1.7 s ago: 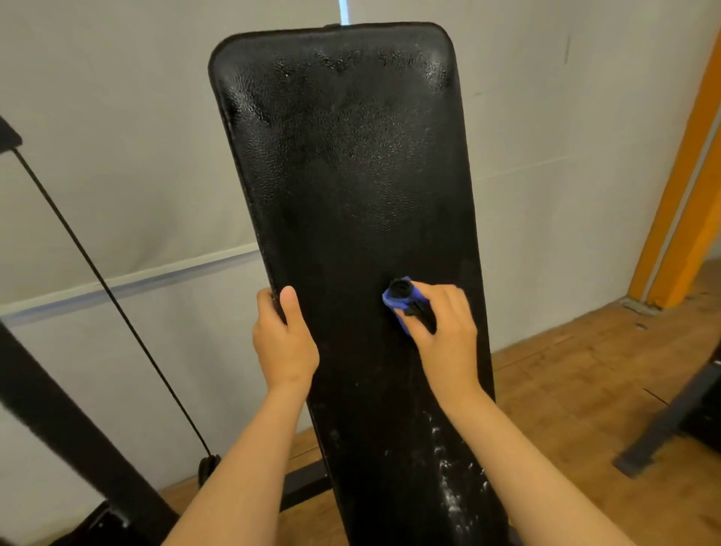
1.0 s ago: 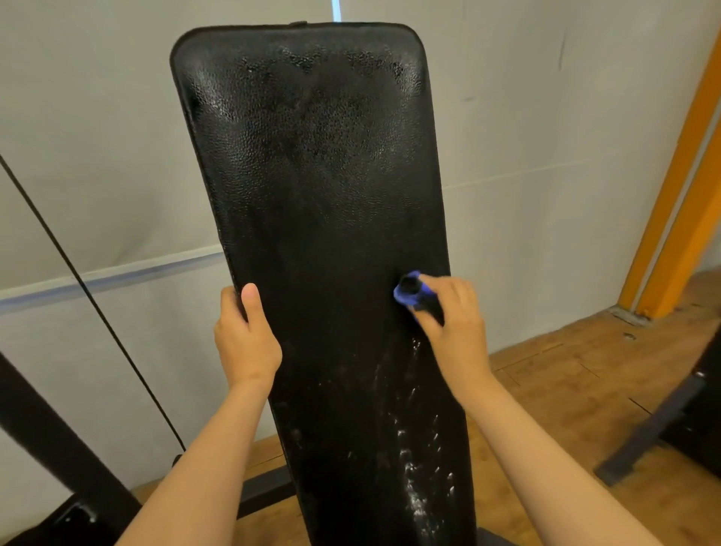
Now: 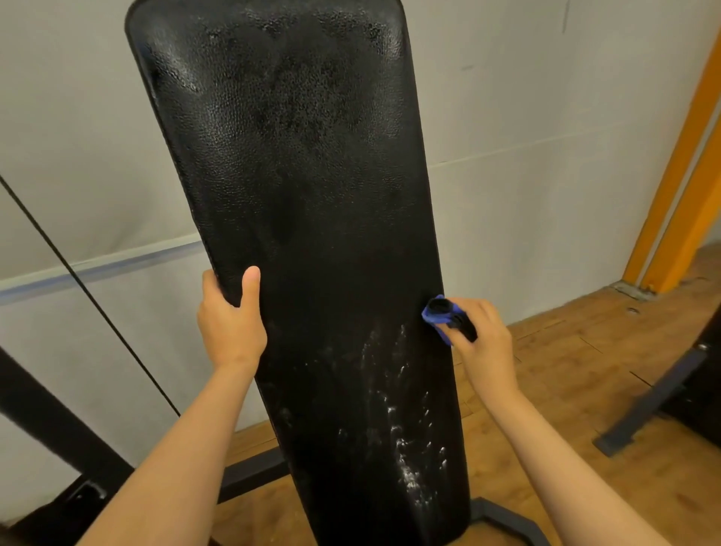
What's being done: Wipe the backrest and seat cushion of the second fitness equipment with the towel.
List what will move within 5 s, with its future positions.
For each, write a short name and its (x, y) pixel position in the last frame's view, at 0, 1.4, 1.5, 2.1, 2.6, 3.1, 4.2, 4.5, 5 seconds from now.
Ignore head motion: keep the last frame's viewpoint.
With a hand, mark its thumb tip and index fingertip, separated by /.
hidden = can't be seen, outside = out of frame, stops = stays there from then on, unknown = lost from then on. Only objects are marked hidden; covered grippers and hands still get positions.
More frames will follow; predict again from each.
blue and black rolled towel: (446, 319) (344, 374) (368, 354) (285, 395) (270, 350) (310, 379) (346, 377) (444, 316) (485, 362)
left hand: (247, 265)/(232, 260) (247, 268)/(236, 260) (249, 268)/(237, 260) (257, 269)/(251, 248) (260, 282)/(263, 262) (267, 285)/(247, 275) (260, 292)/(248, 288) (256, 291)/(229, 289) (256, 293)/(240, 290)
right hand: (441, 327)/(443, 301) (346, 389)/(347, 358) (365, 369)/(374, 338) (280, 412)/(286, 374) (258, 359)/(271, 341) (297, 375)/(311, 382) (339, 382)/(353, 369) (433, 315)/(451, 312) (474, 356)/(487, 354)

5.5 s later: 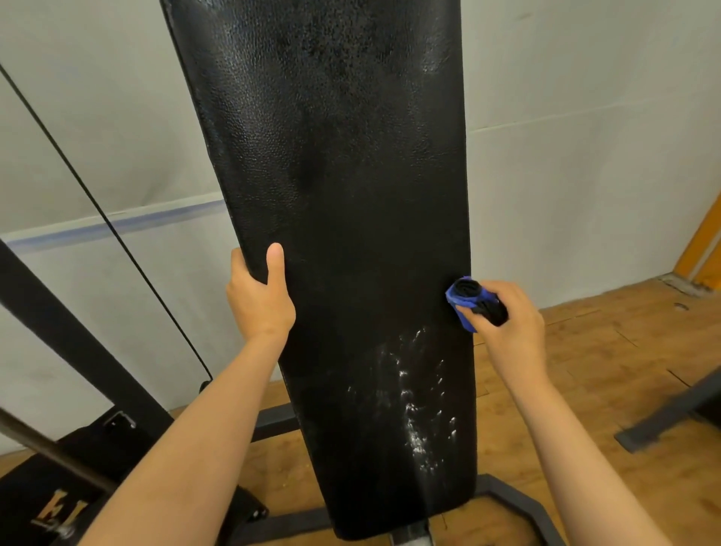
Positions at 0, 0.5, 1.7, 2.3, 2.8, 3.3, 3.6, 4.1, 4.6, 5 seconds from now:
blue and black rolled towel: (473, 303) (473, 348) (419, 363) (419, 343) (425, 334) (372, 376) (379, 348) (343, 399) (305, 406) (294, 384)
left hand: (268, 242)/(257, 238) (269, 246)/(255, 240) (269, 246)/(256, 241) (269, 247)/(258, 243) (270, 246)/(256, 242) (268, 248)/(259, 243) (273, 247)/(267, 243) (278, 252)/(274, 252) (301, 280)/(278, 255) (299, 280)/(277, 258)
right hand: (463, 309)/(469, 287) (465, 357)/(473, 334) (411, 380)/(421, 365) (410, 335)/(427, 343) (416, 326)/(431, 332) (362, 377)/(375, 373) (368, 343)/(383, 342) (332, 394)/(347, 390) (292, 406)/(310, 399) (279, 379)/(298, 375)

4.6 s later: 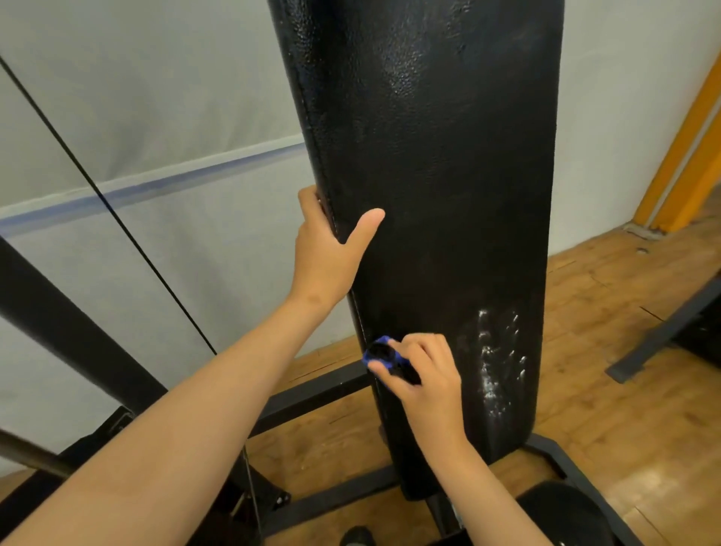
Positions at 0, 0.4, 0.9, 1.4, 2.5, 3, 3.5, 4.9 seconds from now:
blue and black rolled towel: (388, 359) (380, 334) (401, 407) (397, 389) (431, 361) (466, 377) (470, 317) (513, 312)
left hand: (377, 212)/(339, 189) (377, 211)/(337, 194) (394, 261)/(347, 235) (390, 261)/(349, 238) (383, 258)/(347, 244) (379, 258)/(339, 243) (378, 257)/(338, 241) (373, 261)/(321, 249)
right hand: (376, 360)/(389, 352) (364, 329)/(380, 325) (390, 392)/(404, 402) (395, 375)/(408, 393) (435, 346)/(445, 364) (474, 361)/(479, 381) (472, 303)/(486, 320) (505, 312)/(531, 315)

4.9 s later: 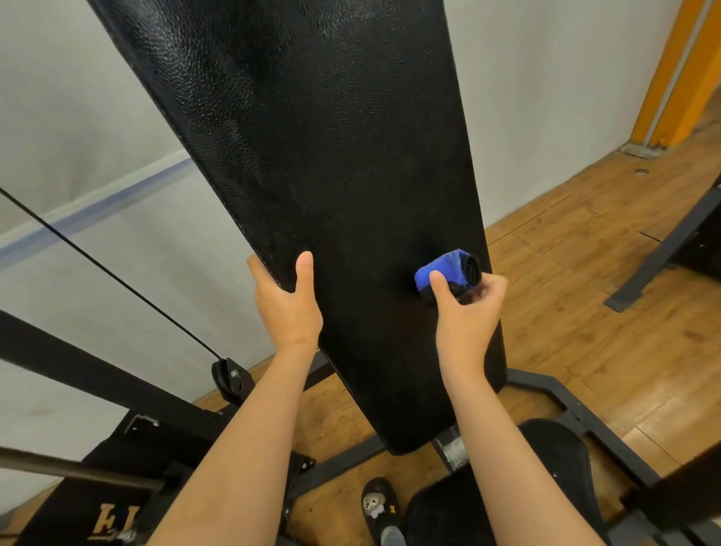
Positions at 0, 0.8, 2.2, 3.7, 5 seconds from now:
blue and black rolled towel: (447, 275) (456, 259) (485, 260) (451, 348) (492, 341)
left hand: (300, 248)/(253, 243) (299, 251)/(255, 243) (298, 250)/(256, 243) (355, 343)/(326, 292) (375, 294)/(384, 244)
right hand: (439, 277)/(465, 275) (448, 261)/(471, 262) (481, 255)/(493, 258) (452, 347)/(463, 350) (490, 334)/(498, 343)

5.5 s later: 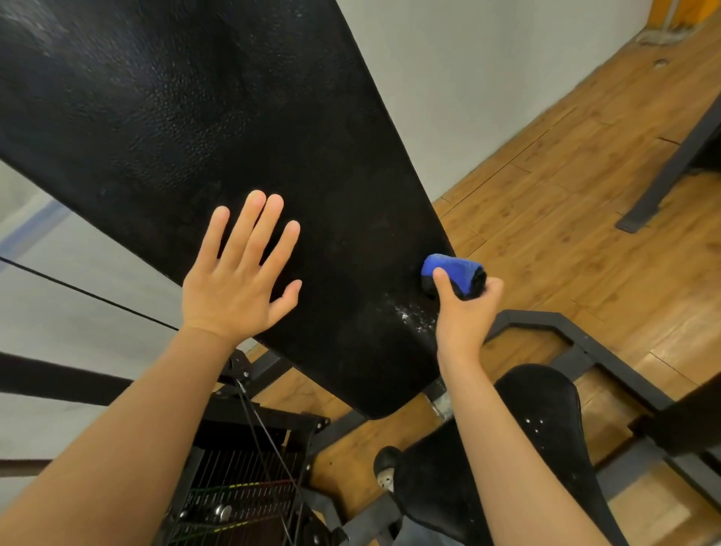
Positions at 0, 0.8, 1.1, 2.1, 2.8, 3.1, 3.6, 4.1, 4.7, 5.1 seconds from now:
blue and black rolled towel: (453, 276) (441, 282) (441, 294) (442, 349) (420, 358) (359, 337) (385, 364) (378, 396) (344, 399) (441, 357)
left hand: (298, 271)/(291, 210) (300, 272)/(292, 211) (300, 271)/(292, 211) (300, 272)/(286, 213) (299, 272)/(287, 218) (298, 272)/(287, 218) (299, 273)/(289, 222) stops
right hand: (443, 270)/(466, 275) (431, 273)/(452, 281) (434, 288)/(453, 296) (436, 342)/(455, 352) (414, 349)/(432, 359) (349, 335)/(368, 341) (377, 357)/(394, 366) (370, 391)/(384, 400) (331, 396)/(349, 404) (432, 353)/(452, 356)

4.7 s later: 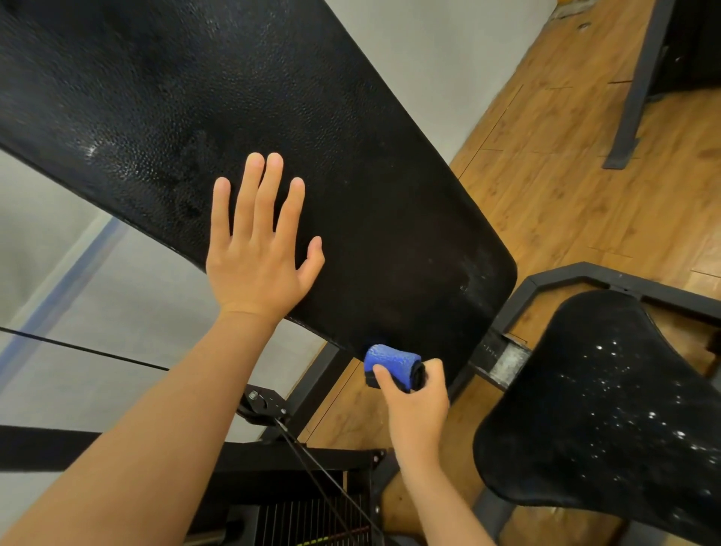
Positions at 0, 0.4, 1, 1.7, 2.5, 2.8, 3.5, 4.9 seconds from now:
blue and black rolled towel: (394, 368) (483, 299) (474, 270) (529, 237) (526, 258) (497, 299) (515, 290) (471, 326)
right hand: (379, 369)/(401, 372) (472, 298)/(494, 295) (463, 267)/(484, 266) (516, 238)/(540, 232) (515, 264)/(526, 251) (489, 311)/(491, 291) (510, 299)/(510, 272) (465, 333)/(475, 306)

